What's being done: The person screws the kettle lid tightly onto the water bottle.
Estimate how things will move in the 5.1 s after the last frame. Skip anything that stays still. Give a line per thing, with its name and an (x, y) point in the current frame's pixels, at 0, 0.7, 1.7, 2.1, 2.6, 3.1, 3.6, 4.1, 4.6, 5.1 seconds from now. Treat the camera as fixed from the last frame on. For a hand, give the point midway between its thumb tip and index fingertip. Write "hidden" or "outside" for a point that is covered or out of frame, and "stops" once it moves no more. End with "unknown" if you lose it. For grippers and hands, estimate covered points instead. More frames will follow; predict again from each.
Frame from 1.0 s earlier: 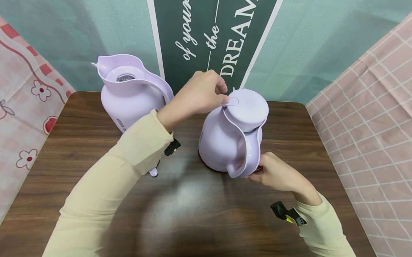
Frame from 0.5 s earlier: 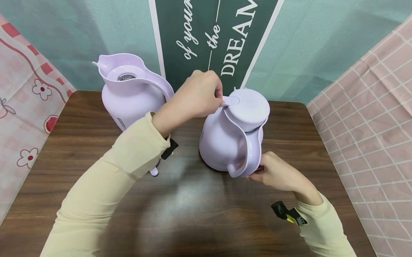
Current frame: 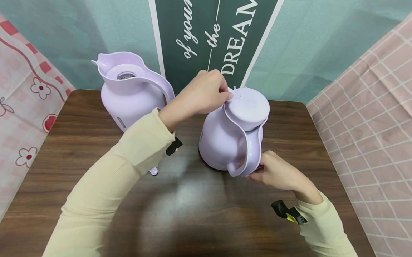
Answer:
left hand: (232, 98) (236, 97) (231, 96) (236, 98) (236, 98) (236, 94) (233, 101) (240, 89) (234, 96) (230, 100)

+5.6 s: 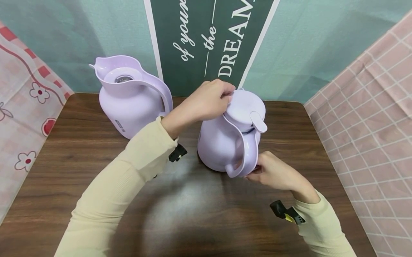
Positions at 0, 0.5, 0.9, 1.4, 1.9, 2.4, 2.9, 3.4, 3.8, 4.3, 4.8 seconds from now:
left hand: (233, 98) (229, 100) (226, 105) (231, 98) (230, 97) (228, 101) (235, 95) (224, 92) (215, 101) (216, 101) (225, 89)

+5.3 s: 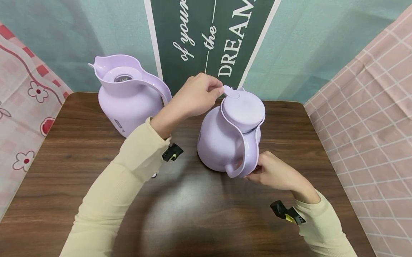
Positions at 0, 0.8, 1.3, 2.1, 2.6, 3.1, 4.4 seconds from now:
left hand: (227, 88) (228, 108) (226, 106) (230, 100) (235, 98) stops

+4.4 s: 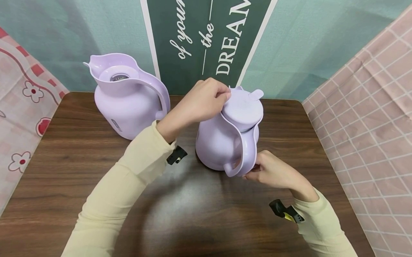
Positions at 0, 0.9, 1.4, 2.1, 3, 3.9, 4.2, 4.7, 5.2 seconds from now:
left hand: (232, 98) (226, 106) (226, 105) (226, 106) (228, 104) (227, 110) (234, 113) (236, 114) (237, 109)

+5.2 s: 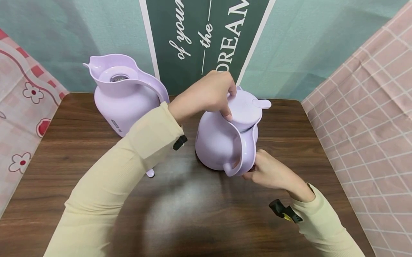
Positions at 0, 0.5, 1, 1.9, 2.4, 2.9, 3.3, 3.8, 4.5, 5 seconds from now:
left hand: (236, 108) (234, 111) (233, 115) (232, 110) (229, 115) (231, 116) (230, 115) (230, 112) (235, 118) (232, 116)

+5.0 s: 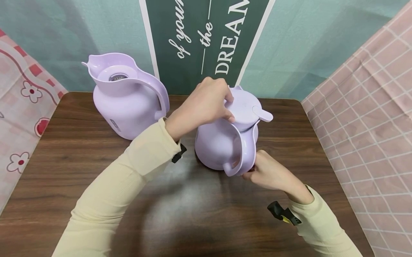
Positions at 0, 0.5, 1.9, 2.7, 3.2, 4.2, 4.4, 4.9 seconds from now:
left hand: (232, 116) (235, 113) (236, 106) (237, 106) (233, 105) (202, 128) (201, 139) (205, 158)

